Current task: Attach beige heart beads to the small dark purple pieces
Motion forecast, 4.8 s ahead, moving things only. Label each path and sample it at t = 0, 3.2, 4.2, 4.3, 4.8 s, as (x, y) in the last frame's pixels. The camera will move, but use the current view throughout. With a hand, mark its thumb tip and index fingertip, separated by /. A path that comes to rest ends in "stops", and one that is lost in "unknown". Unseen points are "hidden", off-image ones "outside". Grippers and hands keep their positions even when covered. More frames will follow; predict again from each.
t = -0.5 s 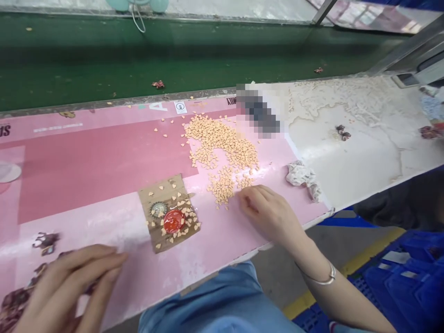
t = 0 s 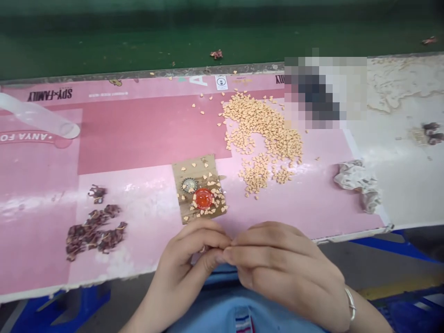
small dark purple piece: hidden (138, 118) (149, 63) stops
left hand: (228, 244)/(235, 255) (160, 126)/(152, 128) (103, 202)/(107, 192) (104, 201)/(112, 187) (100, 191)/(101, 178)
right hand: (239, 261)/(227, 275) (284, 199)/(297, 189) (285, 183)/(288, 183) (286, 184)/(295, 191) (286, 184)/(292, 185)

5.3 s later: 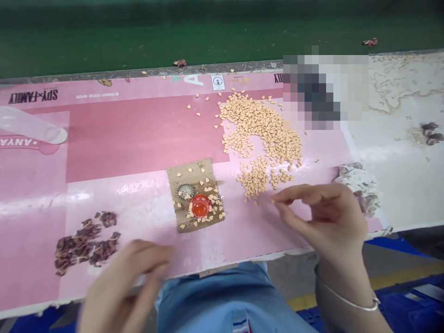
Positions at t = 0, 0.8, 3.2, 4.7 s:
translucent glue squeeze bottle: (29, 125) (29, 125) (29, 125) (61, 128)
small dark purple piece: hidden hidden (191, 236) (157, 60)
beige heart bead: (273, 201) (200, 244) (201, 238) hidden
left hand: (175, 262)/(187, 260) (195, 241)/(203, 253) (185, 243)/(186, 237) (104, 143)/(78, 128)
right hand: (272, 204)/(295, 209) (207, 240)/(213, 267) (213, 248)/(208, 273) (301, 183)/(311, 183)

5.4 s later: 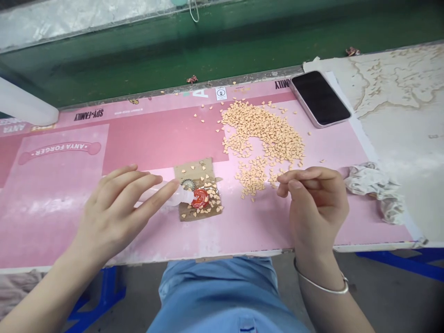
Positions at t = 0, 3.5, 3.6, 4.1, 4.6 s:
translucent glue squeeze bottle: (165, 194) (93, 128) stops
left hand: (151, 191)/(175, 187) (129, 233)/(129, 212) (127, 240)/(128, 215) (130, 232)/(128, 214) (129, 230)/(122, 214)
right hand: (288, 179)/(298, 181) (254, 199)/(247, 198) (250, 199)/(243, 200) (207, 193)/(200, 201) (206, 193)/(198, 202)

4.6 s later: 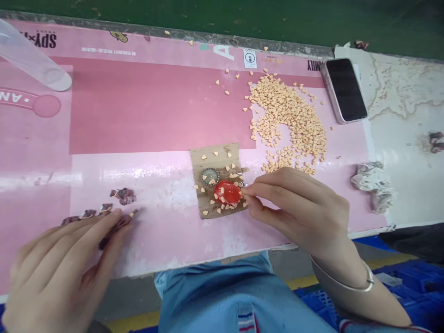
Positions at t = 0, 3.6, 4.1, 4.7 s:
small dark purple piece: (119, 225) (379, 29) stops
small dark purple piece: hidden (143, 209) (178, 227) (199, 235)
beige heart bead: hidden (292, 189) (241, 191) (240, 191)
left hand: (121, 231)/(112, 213) (137, 215)/(146, 209) (168, 222)/(183, 214) (187, 229)/(192, 225)
right hand: (248, 188)/(243, 200) (291, 186)/(293, 195) (246, 184)/(244, 197) (245, 185)/(242, 198)

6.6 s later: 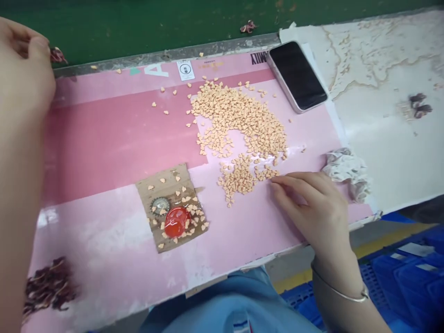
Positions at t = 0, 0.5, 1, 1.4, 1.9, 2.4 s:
right hand: (274, 182)/(271, 182) (270, 178)/(265, 181) (270, 187)/(264, 191) (264, 190)/(263, 194) (191, 218)/(184, 233) (188, 218)/(182, 235)

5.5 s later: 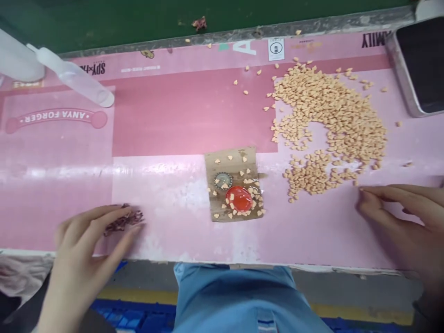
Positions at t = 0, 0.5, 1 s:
small dark purple piece: hidden (146, 212) (171, 215)
left hand: (133, 223)/(130, 209) (144, 215)/(145, 206) (174, 218)/(176, 209)

